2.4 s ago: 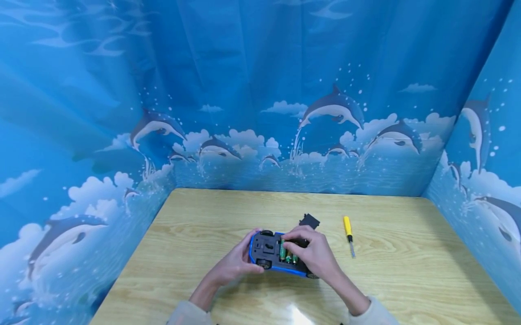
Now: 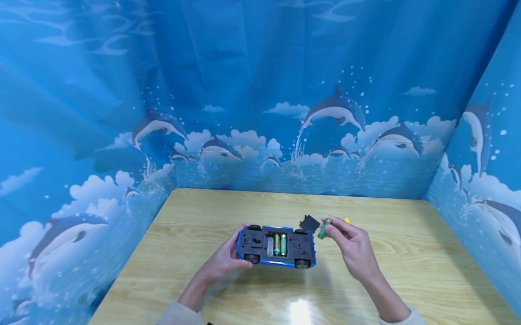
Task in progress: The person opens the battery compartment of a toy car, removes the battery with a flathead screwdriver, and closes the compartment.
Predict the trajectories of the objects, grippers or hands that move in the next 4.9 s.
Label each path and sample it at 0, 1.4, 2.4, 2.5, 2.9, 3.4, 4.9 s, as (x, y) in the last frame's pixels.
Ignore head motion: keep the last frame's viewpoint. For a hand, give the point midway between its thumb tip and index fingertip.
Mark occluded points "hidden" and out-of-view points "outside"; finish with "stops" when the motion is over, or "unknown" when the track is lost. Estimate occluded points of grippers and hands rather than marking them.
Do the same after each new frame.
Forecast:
green AA battery: (323, 229) (322, 259) (320, 265) stops
right hand: (323, 223) (322, 253) (319, 262) (318, 263) (318, 265) (317, 265) (320, 261)

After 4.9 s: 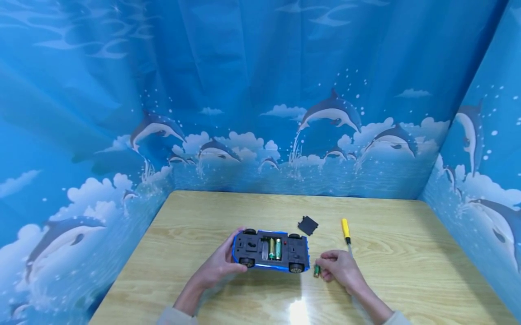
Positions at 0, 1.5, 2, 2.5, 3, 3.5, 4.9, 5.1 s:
green AA battery: (278, 248) (282, 249) (282, 250) (283, 251) (284, 253) hidden hidden (284, 260)
right hand: (318, 261) (299, 244) (284, 251) (278, 254) (278, 257) (278, 254) (274, 255) (278, 250)

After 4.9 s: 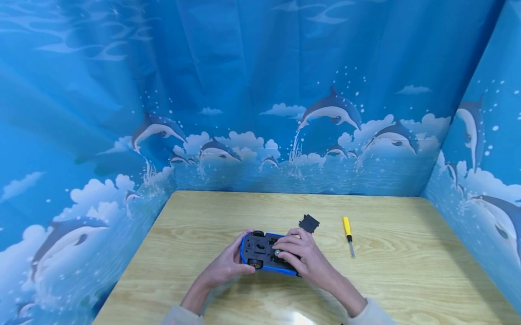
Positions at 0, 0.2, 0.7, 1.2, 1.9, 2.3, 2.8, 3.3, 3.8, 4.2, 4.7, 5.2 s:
gold and green AA battery: (278, 252) (280, 250) (306, 233) (322, 234) (331, 243) (333, 257) (330, 266) stops
green AA battery: hidden (285, 258) (283, 252) (282, 250) (279, 249) (278, 249) (277, 249) (278, 249) (278, 250) stops
right hand: (275, 253) (278, 248) (306, 226) (323, 226) (331, 235) (332, 251) (331, 261) (330, 265) (330, 264) (332, 263) (328, 247) (303, 236)

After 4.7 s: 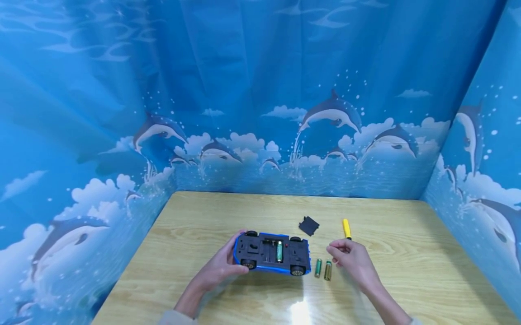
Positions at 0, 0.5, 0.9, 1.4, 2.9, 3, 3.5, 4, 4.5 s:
green AA battery: (279, 251) (282, 252) (283, 253) hidden (286, 256) (286, 256) (287, 256) (288, 254) (306, 240)
right hand: (328, 249) (303, 238) (290, 242) (284, 244) (285, 248) (284, 247) (284, 253) (285, 255) (306, 238)

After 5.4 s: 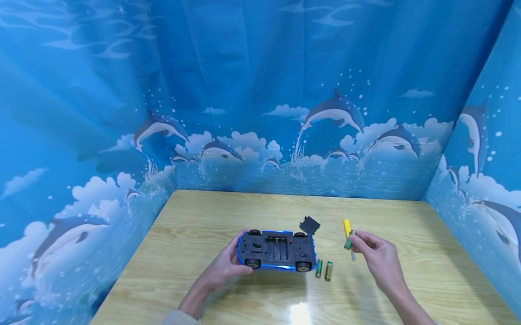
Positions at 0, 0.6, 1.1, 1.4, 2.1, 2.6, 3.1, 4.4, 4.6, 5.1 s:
green AA battery: (350, 240) (349, 258) (345, 269) (344, 273) (342, 276) stops
right hand: (350, 233) (349, 252) (346, 264) (345, 269) (342, 272) (342, 273) (342, 272) (332, 227) (324, 221) (316, 220)

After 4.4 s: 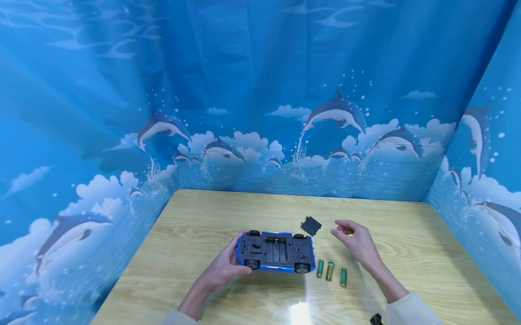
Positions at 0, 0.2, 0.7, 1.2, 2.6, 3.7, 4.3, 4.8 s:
black plastic battery cover: (311, 226) (311, 226) (311, 226) (311, 225) (309, 224) (308, 217) (296, 236) (290, 243)
right hand: (334, 227) (326, 221) (318, 221) (315, 222) (308, 225) (306, 218) (290, 235) (283, 242)

